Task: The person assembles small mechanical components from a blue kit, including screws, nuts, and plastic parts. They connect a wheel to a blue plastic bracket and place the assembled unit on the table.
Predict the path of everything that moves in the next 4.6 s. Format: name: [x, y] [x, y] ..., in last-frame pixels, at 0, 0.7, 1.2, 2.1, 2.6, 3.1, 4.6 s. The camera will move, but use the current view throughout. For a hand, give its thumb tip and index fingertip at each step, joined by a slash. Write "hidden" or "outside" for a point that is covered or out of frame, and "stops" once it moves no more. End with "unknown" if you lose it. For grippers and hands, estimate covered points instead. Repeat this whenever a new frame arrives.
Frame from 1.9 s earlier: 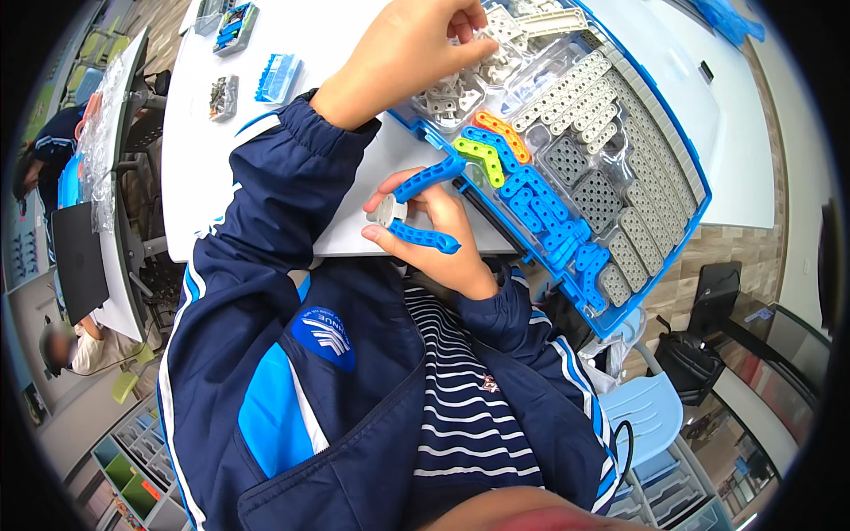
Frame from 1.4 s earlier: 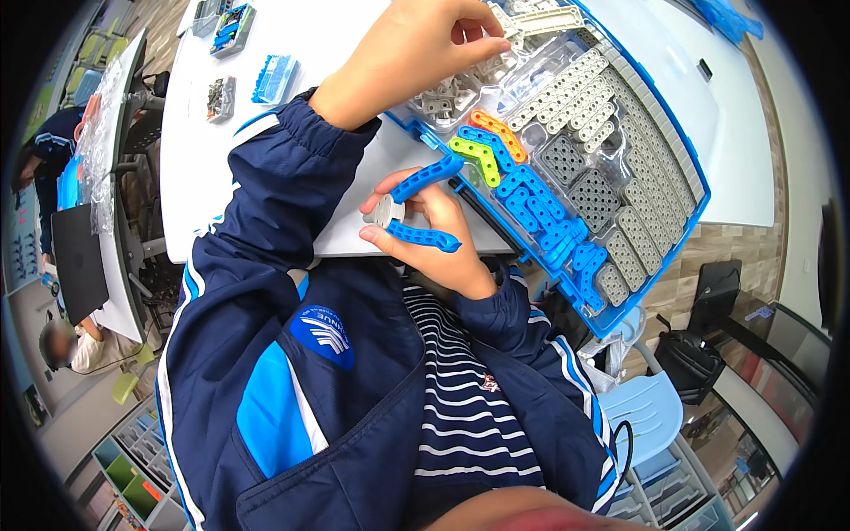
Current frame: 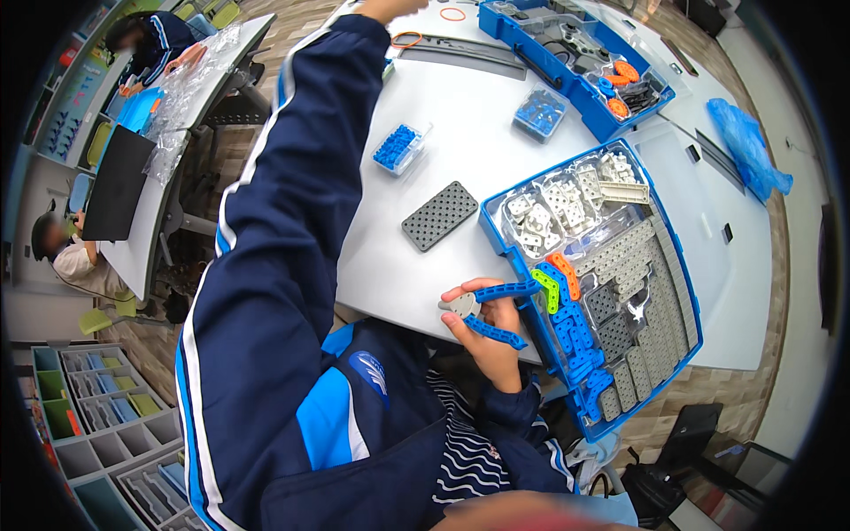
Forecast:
blue-handled gray pliers: [481, 309] [483, 312] [484, 309] [489, 301] [458, 272] [441, 235] [443, 245]
left hand: [420, 2]/[423, 1] [424, 37]/[428, 33] [431, 41]/[427, 36] [463, 5]/[457, 10] [368, 172]/[376, 179] [406, 244]/[413, 242] [421, 266]/[431, 261]
right hand: [441, 320]/[464, 287] [442, 324]/[463, 291] [442, 321]/[463, 288] [449, 309]/[469, 281] [442, 287]/[472, 255] [444, 258]/[468, 226] [432, 273]/[435, 264]

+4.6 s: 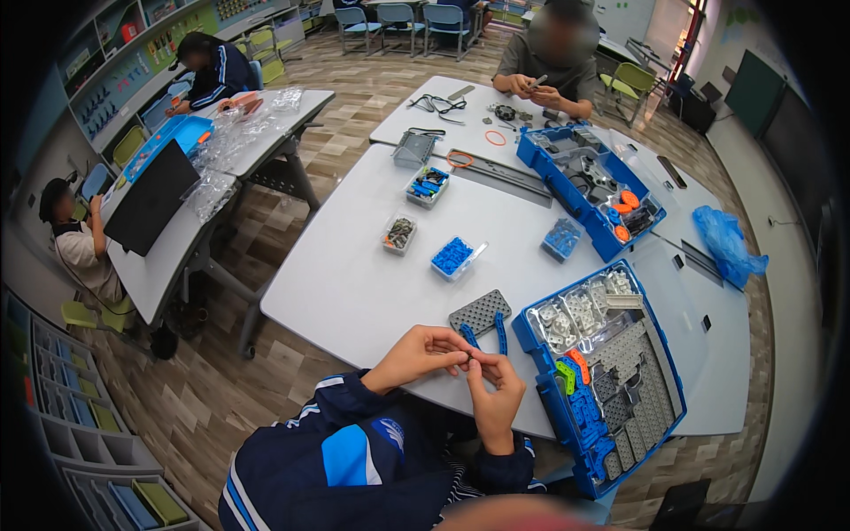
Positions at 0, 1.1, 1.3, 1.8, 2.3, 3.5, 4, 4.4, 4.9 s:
left hand: [464, 356]/[471, 353] [466, 364]/[469, 355] [462, 364]/[467, 353] [462, 361]/[469, 358] [459, 345]/[469, 346] [397, 338]/[410, 341] [421, 449]/[414, 443] [344, 430]/[351, 430] [332, 428]/[337, 428]
right hand: [471, 363]/[474, 356] [473, 368]/[480, 355] [470, 368]/[479, 352] [469, 369]/[473, 358] [461, 371]/[470, 347] [446, 436]/[439, 424] [422, 469]/[410, 461] [446, 460]/[441, 453] [428, 456]/[430, 458]

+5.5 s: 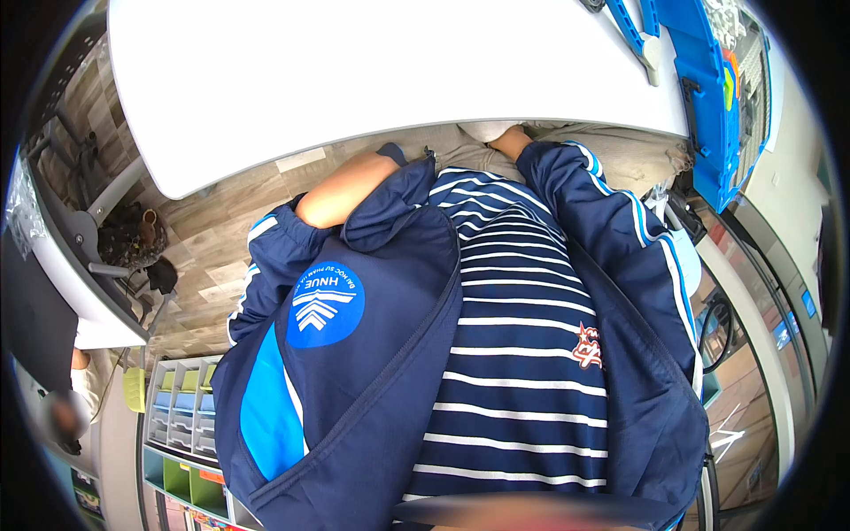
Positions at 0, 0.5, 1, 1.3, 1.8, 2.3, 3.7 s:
small dark metal pin: hidden hidden [665, 79] [632, 65] [615, 67] [618, 76] [618, 97]
left hand: [399, 198]/[400, 184] [452, 152]/[461, 128] [529, 148]/[524, 141] [615, 70]/[621, 46] [608, 78]/[613, 48] [610, 87]/[617, 55] [598, 112]/[629, 83]
right hand: [475, 118]/[477, 118] [516, 139]/[517, 138] [657, 87]/[664, 68] [621, 77]/[646, 59] [615, 79]/[630, 62] [622, 84]/[632, 67] [624, 110]/[630, 87]

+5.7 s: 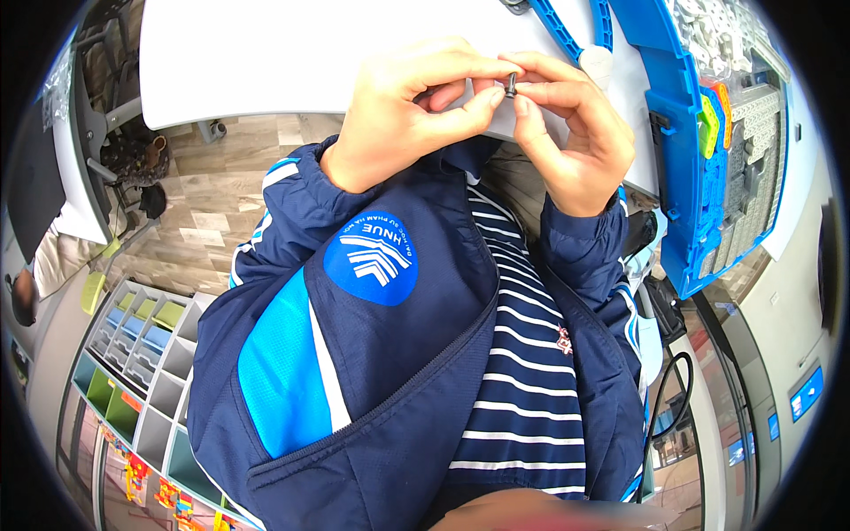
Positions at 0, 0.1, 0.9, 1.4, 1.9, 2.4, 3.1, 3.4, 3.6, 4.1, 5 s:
small dark metal pin: [511, 86] [510, 87] hidden hidden [420, 38] outside outside outside outside outside outside
left hand: [488, 100]/[509, 72] [488, 98]/[511, 73] [493, 72]/[506, 51] [476, 70]/[471, 88] [414, 7]/[437, 69] outside/[372, 39] outside/[194, 18] outside outside outside outside
right hand: [513, 102]/[521, 87] [513, 102]/[521, 87] [513, 74]/[513, 43] [501, 86]/[500, 67] [468, 75]/[450, 38] [385, 34]/[387, 1] unknown

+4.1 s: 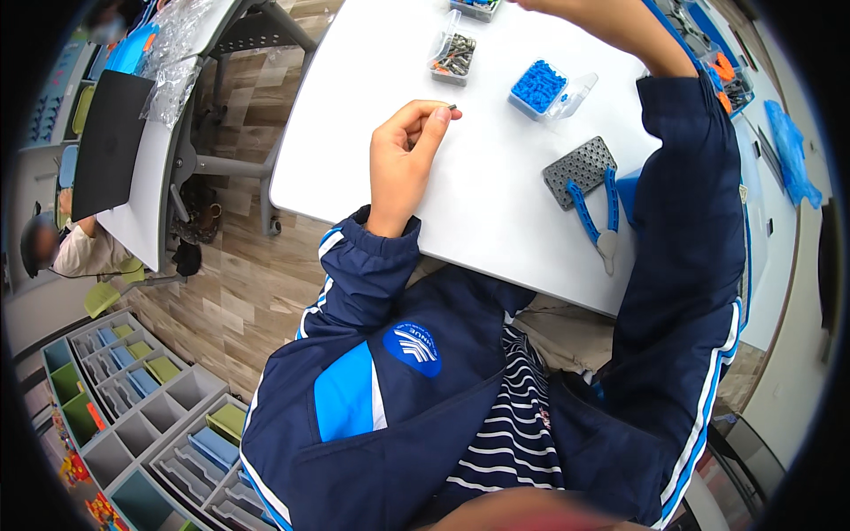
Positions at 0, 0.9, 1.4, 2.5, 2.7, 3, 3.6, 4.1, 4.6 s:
small dark metal pin: [452, 108] [457, 120] [454, 114] hidden hidden hidden hidden [558, 228] [583, 246]
left hand: [444, 113]/[453, 118] [449, 125]/[455, 131] [446, 117]/[458, 133] [96, 418]/[197, 518] [95, 446]/outside [158, 501]/outside [414, 503]/outside [561, 218]/[590, 198] [571, 246]/[590, 218]
right hand: outside outside [504, 9]/[497, 10] [504, 40]/[500, 35] [520, 64]/[517, 58] [553, 132]/[551, 113] [632, 243]/[628, 219] [586, 258]/[590, 239] [578, 255]/[593, 236]

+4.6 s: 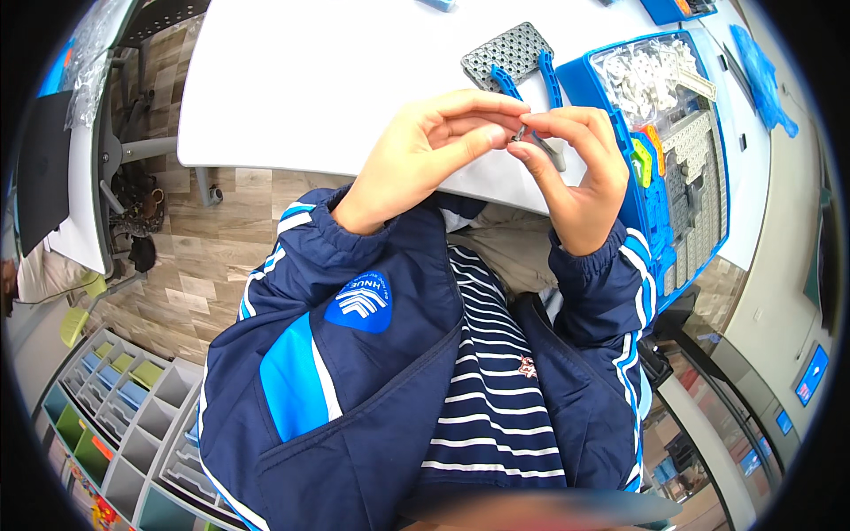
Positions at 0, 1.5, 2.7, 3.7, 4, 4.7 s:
small dark metal pin: [518, 134] [493, 145] [492, 153] hidden hidden [497, 139]
left hand: [501, 134]/[523, 102] [479, 146]/[487, 128] [481, 156]/[485, 145] [478, 152]/[481, 150] [483, 150]/[485, 149] [491, 143]/[497, 138]
right hand: [514, 147]/[528, 120] [495, 163]/[497, 128] [495, 156]/[495, 139] [486, 155]/[488, 144] [485, 150]/[494, 142] [501, 146]/[505, 125]

